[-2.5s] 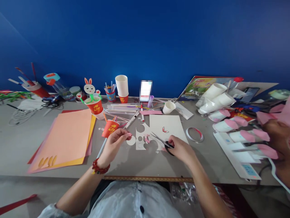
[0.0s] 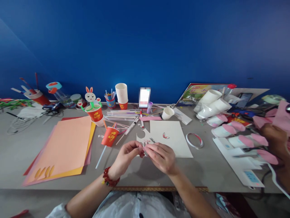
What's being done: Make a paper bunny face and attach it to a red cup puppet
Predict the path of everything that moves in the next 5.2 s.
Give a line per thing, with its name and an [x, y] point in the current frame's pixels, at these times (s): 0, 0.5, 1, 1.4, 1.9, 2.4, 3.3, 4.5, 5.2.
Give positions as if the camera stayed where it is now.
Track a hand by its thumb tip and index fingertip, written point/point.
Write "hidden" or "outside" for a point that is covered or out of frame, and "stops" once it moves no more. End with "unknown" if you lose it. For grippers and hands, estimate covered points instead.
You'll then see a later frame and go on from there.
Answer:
purple glue stick: [150, 108] [150, 108] [149, 108] [150, 107] [159, 125] [155, 126] [156, 130] [160, 143] [161, 150]
purple glue stick cap: [150, 105] [150, 105] [152, 109] [154, 112] [157, 117] [152, 118] [147, 125] stops
left hand: [142, 147]/[143, 150] [142, 148]/[142, 151] [140, 142]/[138, 146] [140, 141]/[138, 144] [140, 142]/[139, 144] [140, 142]/[139, 145] [139, 141]/[138, 143] [142, 142]/[142, 146] [141, 142]/[140, 145]
right hand: [148, 151]/[142, 149] [148, 151]/[142, 150] [150, 105]/[145, 103] [151, 106]/[151, 106] [156, 120]/[155, 122] [151, 121]/[151, 124] [154, 132]/[152, 125] [163, 143]/[156, 138] [156, 149]/[155, 144]

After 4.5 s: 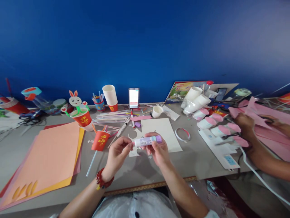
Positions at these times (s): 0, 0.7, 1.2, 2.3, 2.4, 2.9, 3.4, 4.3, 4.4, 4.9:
purple glue stick: [148, 141] [148, 148] [142, 153] [141, 154] [144, 154] [141, 154] [142, 153] [141, 152] [147, 148] [136, 149]
small pink paper circle: [133, 143] [133, 142] [132, 144] [130, 146] [130, 146] [130, 146] [130, 145] [129, 147] [127, 147] [129, 155]
left hand: [133, 142]/[132, 146] [132, 143]/[131, 146] [131, 145]/[131, 149] [128, 146]/[130, 148] [129, 145]/[130, 148] [127, 146]/[129, 149] [127, 146]/[128, 149] [126, 148]/[128, 151] [124, 150]/[127, 150] [124, 160]/[128, 159]
right hand: [151, 141]/[146, 136] [145, 147]/[145, 142] [140, 150]/[140, 145] [140, 152]/[138, 147] [142, 151]/[141, 147] [139, 153]/[138, 148] [139, 152]/[138, 148] [139, 151]/[138, 147] [144, 147]/[143, 145] [130, 154]/[133, 156]

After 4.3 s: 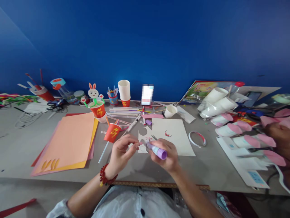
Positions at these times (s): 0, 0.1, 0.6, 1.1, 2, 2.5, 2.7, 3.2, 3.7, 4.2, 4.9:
purple glue stick: [156, 150] [162, 146] [152, 146] [150, 141] [137, 138] [137, 138] [136, 138] [137, 138] [136, 137] [136, 137] [141, 129]
small pink paper circle: [141, 143] [139, 143] [141, 150] [139, 146] hidden hidden hidden hidden hidden hidden [134, 143]
left hand: [138, 143]/[140, 146] [136, 145]/[140, 146] [135, 154]/[140, 154] [128, 150]/[134, 147] [128, 153]/[135, 148] [128, 153]/[134, 148] [128, 153]/[134, 148] [127, 154]/[134, 147] [129, 153]/[135, 145] [129, 154]/[135, 144] [129, 147]/[133, 144]
right hand: [151, 148]/[150, 144] [156, 145]/[155, 143] [142, 150]/[145, 152] [140, 146]/[143, 148] [136, 144]/[138, 141] [135, 143]/[138, 141] [135, 144]/[137, 140] [135, 143]/[137, 140] [135, 143]/[137, 140] [135, 142]/[137, 139] [137, 134]/[140, 135]

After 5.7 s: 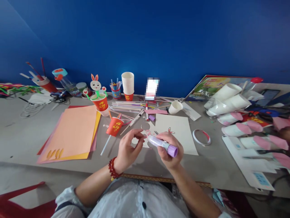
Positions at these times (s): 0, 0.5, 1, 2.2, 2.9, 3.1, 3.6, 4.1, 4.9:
purple glue stick: [162, 145] [161, 149] [158, 151] [156, 152] [155, 152] [156, 150] [154, 137] [154, 139] [139, 145]
small pink paper circle: [145, 136] [148, 134] [147, 135] [145, 138] [144, 137] [143, 139] [140, 139] [141, 139] [133, 140]
left hand: [142, 139]/[143, 131] [143, 140]/[148, 133] [142, 140]/[147, 132] [140, 140]/[144, 132] [140, 140]/[145, 132] [138, 140]/[142, 133] [135, 141]/[139, 136] [136, 141]/[139, 133] [132, 148]/[135, 145]
right hand: [158, 144]/[156, 138] [155, 148]/[156, 141] [152, 147]/[151, 143] [147, 149]/[149, 144] [148, 148]/[148, 143] [149, 145]/[149, 143] [143, 140]/[144, 139] [143, 140]/[144, 141] [135, 139]/[135, 140]

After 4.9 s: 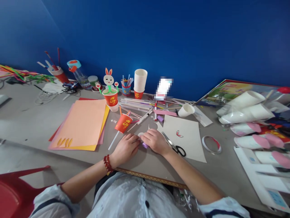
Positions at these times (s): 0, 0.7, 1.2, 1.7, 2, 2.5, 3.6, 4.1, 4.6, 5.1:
purple glue stick: [145, 144] [148, 143] [147, 144] [146, 144] [146, 144] [147, 144] [152, 141] [149, 145] [150, 146] [165, 140]
left hand: [139, 146]/[142, 143] [137, 146]/[141, 142] [137, 146]/[141, 141] [137, 145]/[140, 140] [137, 145]/[141, 140] [137, 146]/[141, 140] [138, 146]/[142, 139] [139, 146]/[142, 139] [140, 147]/[143, 137] [143, 151]/[145, 137]
right hand: [142, 137]/[142, 139] [144, 136]/[141, 136] [143, 138]/[141, 138] [143, 138]/[141, 139] [142, 138]/[142, 138] [142, 138]/[142, 138] [149, 134]/[146, 134] [146, 138]/[144, 139] [147, 138]/[145, 140] [157, 133]/[156, 130]

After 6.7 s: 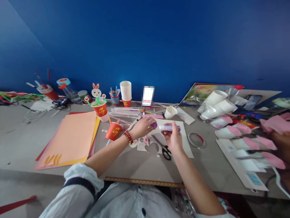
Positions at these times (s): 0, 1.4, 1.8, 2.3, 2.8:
purple glue stick: [169, 128] [150, 136] [155, 105] [152, 107] [151, 107]
purple glue stick cap: [154, 125] [149, 134] [157, 101] [153, 104] [152, 103]
left hand: [154, 127]/[156, 123] [147, 139]/[148, 128] [137, 144]/[137, 131] [137, 146]/[137, 132] [135, 146]/[136, 138]
right hand: [173, 121]/[166, 125] [149, 138]/[150, 136] [154, 104]/[156, 105] [150, 107]/[152, 107] [150, 121]/[150, 117]

